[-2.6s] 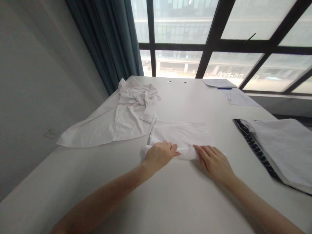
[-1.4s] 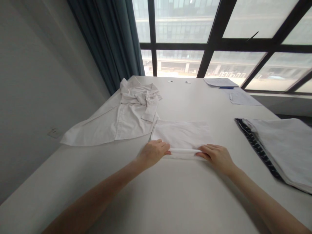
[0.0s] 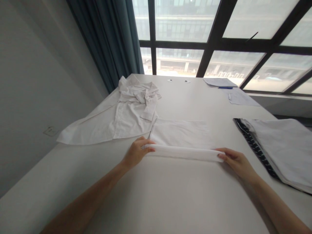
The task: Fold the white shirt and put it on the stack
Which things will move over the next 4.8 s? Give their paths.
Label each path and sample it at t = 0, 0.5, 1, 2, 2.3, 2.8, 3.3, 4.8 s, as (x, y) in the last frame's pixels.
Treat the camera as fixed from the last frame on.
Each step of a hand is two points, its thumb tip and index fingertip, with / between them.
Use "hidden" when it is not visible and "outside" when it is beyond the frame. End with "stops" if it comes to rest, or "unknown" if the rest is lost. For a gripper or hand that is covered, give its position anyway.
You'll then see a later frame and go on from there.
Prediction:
folded white shirt: (182, 140) (183, 139) (183, 140) (180, 147) (180, 147) (181, 147) (182, 147) (181, 159)
left hand: (155, 146)/(155, 145) (152, 144)/(154, 142) (150, 144)/(152, 143) (158, 165)/(160, 145) (157, 148)/(158, 141) (173, 151)/(176, 139) (167, 147)/(169, 137) (156, 139)/(159, 133)
right hand: (218, 154)/(213, 152) (218, 154)/(214, 151) (219, 154)/(218, 152) (208, 166)/(202, 151) (209, 151)/(203, 146) (189, 140)/(186, 131) (205, 135)/(205, 128) (211, 142)/(213, 133)

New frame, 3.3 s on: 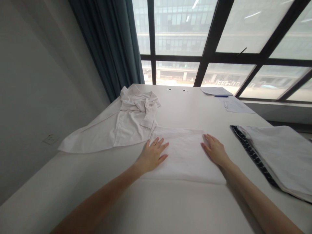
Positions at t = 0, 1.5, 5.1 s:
folded white shirt: (181, 155) (180, 167) hidden
left hand: (166, 155)/(168, 144) (155, 147)/(158, 141) (165, 152)/(169, 145)
right hand: (203, 142)/(203, 135) (209, 150)/(211, 140) unknown

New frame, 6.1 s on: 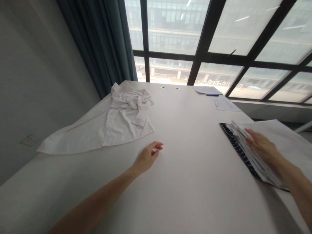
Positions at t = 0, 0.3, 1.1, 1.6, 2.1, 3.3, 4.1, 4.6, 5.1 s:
folded white shirt: (279, 148) (273, 147) (267, 146) stops
white long-sleeved collared shirt: (117, 121) (117, 121) (117, 121) (128, 129) (151, 144) (152, 146) (154, 148) stops
left hand: (158, 151)/(163, 146) (159, 152)/(164, 148) (140, 133)/(136, 125) (156, 149)/(157, 137) (183, 192)/(184, 168) (170, 133)/(172, 126) (159, 136)/(165, 131) (160, 136)/(162, 130) (162, 137)/(164, 131)
right hand: (247, 139)/(246, 133) (230, 140)/(231, 133) (186, 148)/(180, 143) (188, 145)/(183, 140) (189, 143)/(190, 134) (187, 141)/(185, 130) (211, 129)/(210, 128) (208, 134)/(203, 134) (190, 129)/(187, 124)

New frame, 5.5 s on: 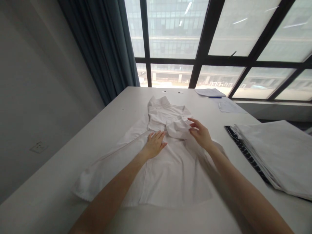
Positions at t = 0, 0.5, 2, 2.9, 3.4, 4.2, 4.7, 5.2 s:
white long-sleeved collared shirt: (157, 155) (157, 155) (157, 154) (156, 154) (154, 152) (154, 152) (157, 154) (164, 158)
left hand: (166, 142)/(166, 134) (162, 140)/(167, 136) (183, 146)/(186, 141) (104, 120)/(106, 118) (40, 140)/(38, 139) (114, 134)/(112, 128) (133, 139)/(135, 137) (120, 139)/(121, 138)
right hand: (190, 130)/(187, 120) (204, 150)/(200, 147) (203, 141)/(200, 139) (215, 155)/(211, 154) unknown

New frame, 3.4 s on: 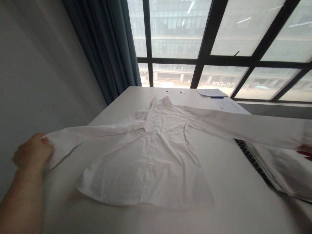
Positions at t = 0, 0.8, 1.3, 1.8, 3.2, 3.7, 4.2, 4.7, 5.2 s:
white long-sleeved collared shirt: (155, 151) (154, 151) (158, 153) (165, 157) (164, 157) (166, 158) (165, 159) stops
left hand: (44, 138)/(43, 137) (115, 133)/(114, 127) (134, 138)/(136, 136) (121, 137)/(122, 137) (156, 130)/(155, 124) (151, 132)/(149, 124) (147, 131)/(149, 127) (149, 142)/(150, 135) (150, 144)/(151, 136)

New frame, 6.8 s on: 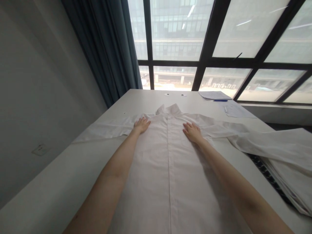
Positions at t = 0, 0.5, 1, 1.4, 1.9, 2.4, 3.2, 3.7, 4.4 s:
white long-sleeved collared shirt: (169, 164) (170, 163) (169, 163) (169, 163) (170, 164) (170, 167) (170, 172) stops
left hand: (149, 121)/(147, 119) (153, 122)/(150, 118) (164, 124)/(159, 118) (153, 123)/(147, 118) (166, 137)/(165, 130) (152, 140)/(150, 131) (151, 149)/(153, 139) (146, 146)/(151, 142) (130, 150)/(136, 142)
right hand: (184, 129)/(183, 124) (183, 126)/(184, 122) (180, 123)/(182, 118) (191, 122)/(193, 118) (178, 137)/(177, 131) (192, 141)/(191, 133) (156, 221)/(146, 195) outside outside/(103, 229)

